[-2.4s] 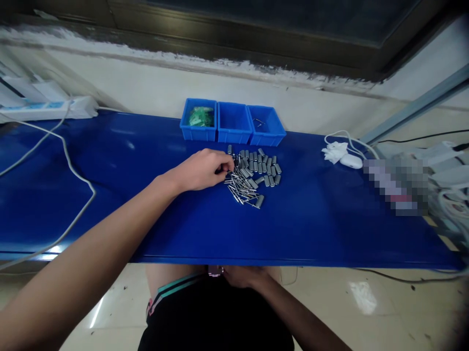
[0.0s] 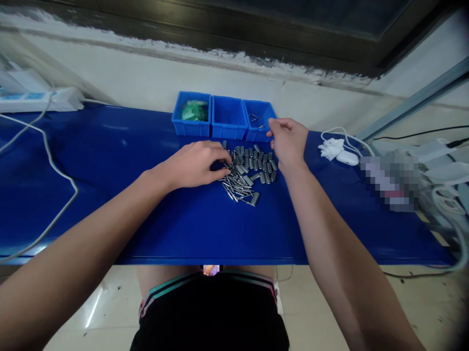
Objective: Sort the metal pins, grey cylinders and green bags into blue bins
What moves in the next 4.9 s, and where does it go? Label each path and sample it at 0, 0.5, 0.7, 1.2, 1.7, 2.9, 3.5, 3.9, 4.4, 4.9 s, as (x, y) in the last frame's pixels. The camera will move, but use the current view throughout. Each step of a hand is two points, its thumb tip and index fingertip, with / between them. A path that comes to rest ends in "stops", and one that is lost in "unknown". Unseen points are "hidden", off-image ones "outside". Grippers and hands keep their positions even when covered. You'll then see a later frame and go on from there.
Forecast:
thin metal pin: hidden hidden hidden hidden (224, 139) (222, 142) (263, 109) (268, 125) hidden hidden
left hand: (228, 171)/(229, 165) (224, 178)/(228, 171) (220, 176)/(228, 172) (214, 173)/(226, 171) (217, 143)/(228, 136) (221, 142)/(222, 141) (228, 159)/(229, 153) (229, 168)/(231, 164) (230, 175)/(230, 173) (230, 183)/(231, 177)
right hand: (269, 119)/(269, 124) (266, 124)/(264, 128) (267, 124)/(265, 125) (234, 138)/(230, 142) (229, 146)/(220, 147) (227, 149)/(215, 129) (271, 107)/(271, 115) (273, 113)/(278, 128) (271, 117)/(272, 129) (273, 119)/(271, 129)

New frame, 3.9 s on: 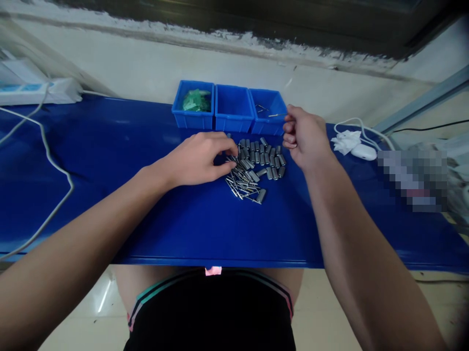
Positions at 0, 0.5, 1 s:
left hand: (233, 163)/(235, 158) (234, 171)/(234, 168) (235, 179)/(235, 172)

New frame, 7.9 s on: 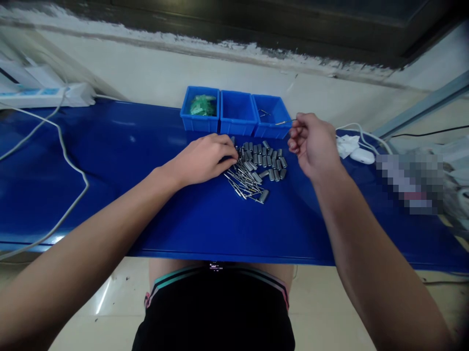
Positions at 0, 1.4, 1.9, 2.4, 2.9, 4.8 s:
thin metal pin: hidden hidden (238, 147) (241, 136) (277, 116) hidden
left hand: (235, 160)/(236, 161) (234, 154)/(238, 159) (236, 145)/(241, 145) (236, 134)/(238, 135) (231, 161)/(240, 161) (228, 166)/(234, 171)
right hand: (294, 110)/(295, 125) (281, 119)/(278, 128) (279, 118)/(276, 121) (245, 137)/(245, 143) (282, 106)/(283, 124) unknown

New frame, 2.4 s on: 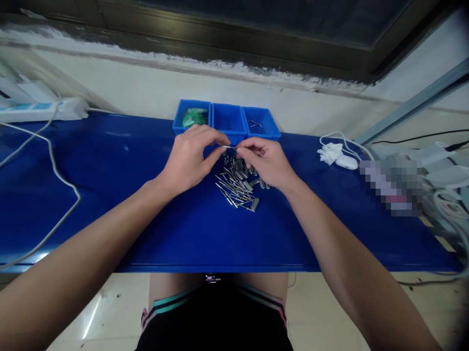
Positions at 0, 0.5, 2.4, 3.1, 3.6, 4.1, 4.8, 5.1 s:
thin metal pin: (230, 147) (263, 128) hidden hidden hidden hidden hidden hidden
thin metal pin: hidden hidden hidden hidden hidden hidden (223, 156) (226, 143)
left hand: (225, 147)/(227, 147) (222, 171)/(231, 170) (219, 176)/(226, 180) (217, 176)/(225, 180) (213, 177)/(221, 178) (210, 172)/(214, 173) (217, 156)/(218, 157) (220, 147)/(219, 150)
right hand: (234, 149)/(234, 153) (268, 119)/(270, 135) unknown

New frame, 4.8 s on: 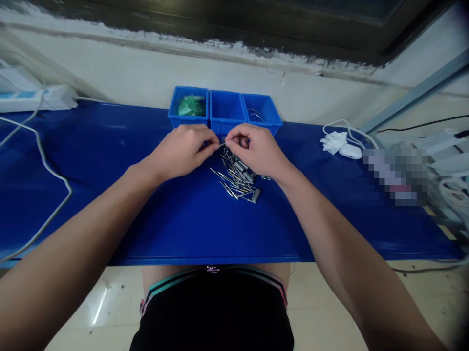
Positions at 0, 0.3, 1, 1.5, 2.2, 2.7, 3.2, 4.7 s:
thin metal pin: (222, 145) (225, 131) (259, 115) (260, 117) hidden hidden hidden hidden
left hand: (216, 146)/(217, 147) (219, 135)/(217, 139) (224, 159)/(222, 153) (219, 163)/(221, 159) (209, 171)/(217, 164) (210, 169)/(215, 169) (210, 165)/(215, 164) (219, 128)/(214, 134)
right hand: (228, 143)/(225, 146) (227, 129)/(226, 131) (267, 93)/(266, 123) (262, 105)/(265, 123) (253, 117)/(253, 129) (227, 164)/(224, 162) (220, 168)/(225, 167) (227, 122)/(228, 135)

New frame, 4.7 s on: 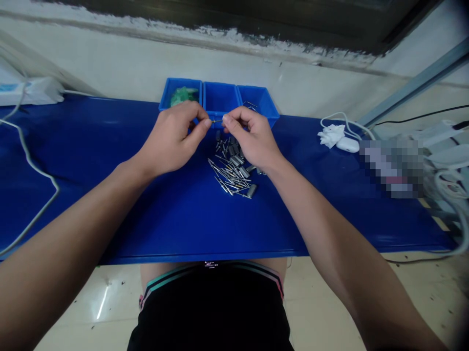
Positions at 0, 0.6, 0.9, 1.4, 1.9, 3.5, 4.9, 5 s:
thin metal pin: (217, 121) (256, 103) (261, 107) (257, 110) hidden hidden hidden hidden
left hand: (211, 121)/(208, 128) (216, 155)/(221, 151) (215, 157)/(219, 159) (219, 158)/(218, 159) (219, 160)/(219, 160) (207, 163)/(218, 161) (205, 165)/(216, 159) (205, 167)/(213, 159)
right hand: (219, 114)/(222, 129) (267, 93)/(264, 111) (267, 101)/(265, 113) (262, 102)/(262, 115) (260, 101)/(262, 115) unknown

